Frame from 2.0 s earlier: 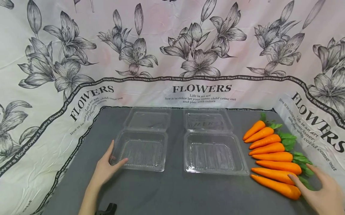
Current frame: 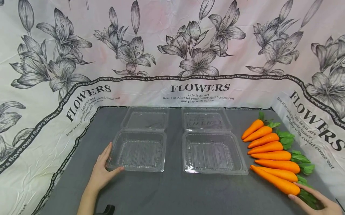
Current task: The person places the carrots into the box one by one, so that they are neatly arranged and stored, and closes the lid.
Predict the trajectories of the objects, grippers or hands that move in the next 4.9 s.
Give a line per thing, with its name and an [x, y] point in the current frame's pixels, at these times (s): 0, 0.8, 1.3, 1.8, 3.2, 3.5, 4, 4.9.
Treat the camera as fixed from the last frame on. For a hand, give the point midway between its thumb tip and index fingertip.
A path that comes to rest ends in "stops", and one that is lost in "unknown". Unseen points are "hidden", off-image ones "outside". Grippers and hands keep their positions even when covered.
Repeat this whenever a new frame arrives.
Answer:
orange carrot with green leaves: [280, 184] [253, 153] [224, 139] [203, 133] [143, 143] stops
right hand: [297, 186] [264, 157] [236, 144] [214, 137] [153, 143] [151, 144] [152, 143] [173, 141]

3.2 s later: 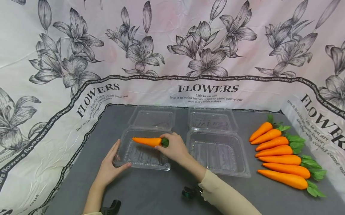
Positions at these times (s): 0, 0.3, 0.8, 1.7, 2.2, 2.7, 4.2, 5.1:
right hand: [160, 142] [157, 142] [159, 142] [180, 140] [208, 144] [235, 147] [308, 181] [301, 182]

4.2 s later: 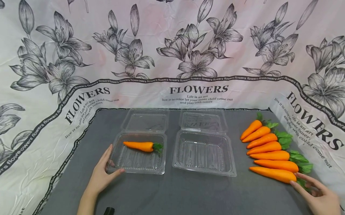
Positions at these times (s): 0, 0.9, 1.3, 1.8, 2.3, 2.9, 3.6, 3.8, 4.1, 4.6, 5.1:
orange carrot with green leaves: [278, 174] [276, 174] [276, 174] [274, 169] [264, 153] [238, 143] [208, 137] [199, 134] [184, 134] [156, 143] [141, 148]
right hand: [296, 175] [290, 177] [290, 177] [288, 172] [275, 156] [249, 147] [219, 141] [209, 138] [195, 138] [168, 145] [153, 148]

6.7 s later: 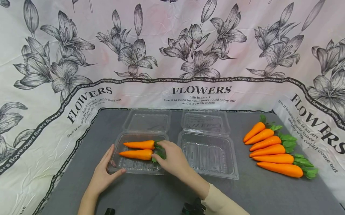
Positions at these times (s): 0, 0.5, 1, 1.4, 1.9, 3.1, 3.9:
right hand: [158, 149] [184, 145] [220, 142] [243, 146] [275, 156] [296, 171] [294, 171]

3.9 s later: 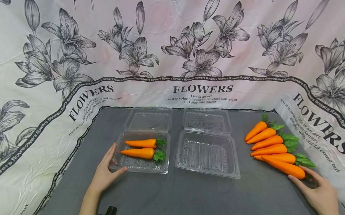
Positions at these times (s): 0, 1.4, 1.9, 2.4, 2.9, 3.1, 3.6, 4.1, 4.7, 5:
orange carrot with green leaves: [287, 168] [246, 139] [218, 135] [188, 133] [159, 139] [149, 142] [138, 156] [137, 161] [138, 164] [139, 163]
right hand: [296, 170] [254, 143] [225, 138] [196, 136] [169, 140] [160, 143] [148, 155] [148, 162] [151, 159] [155, 156]

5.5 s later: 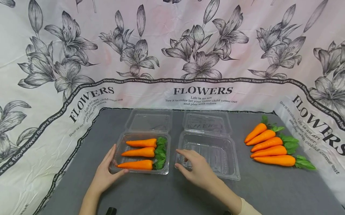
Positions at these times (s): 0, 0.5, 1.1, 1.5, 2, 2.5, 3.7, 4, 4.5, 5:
orange carrot with green leaves: [279, 160] [279, 160] [279, 160] [279, 160] [278, 159] [279, 160] [276, 163] [275, 162] [262, 150] [237, 143]
right hand: [180, 157] [220, 148] [281, 151] [289, 157] [287, 158] [288, 160] [287, 164] [286, 163] [273, 154] [246, 146]

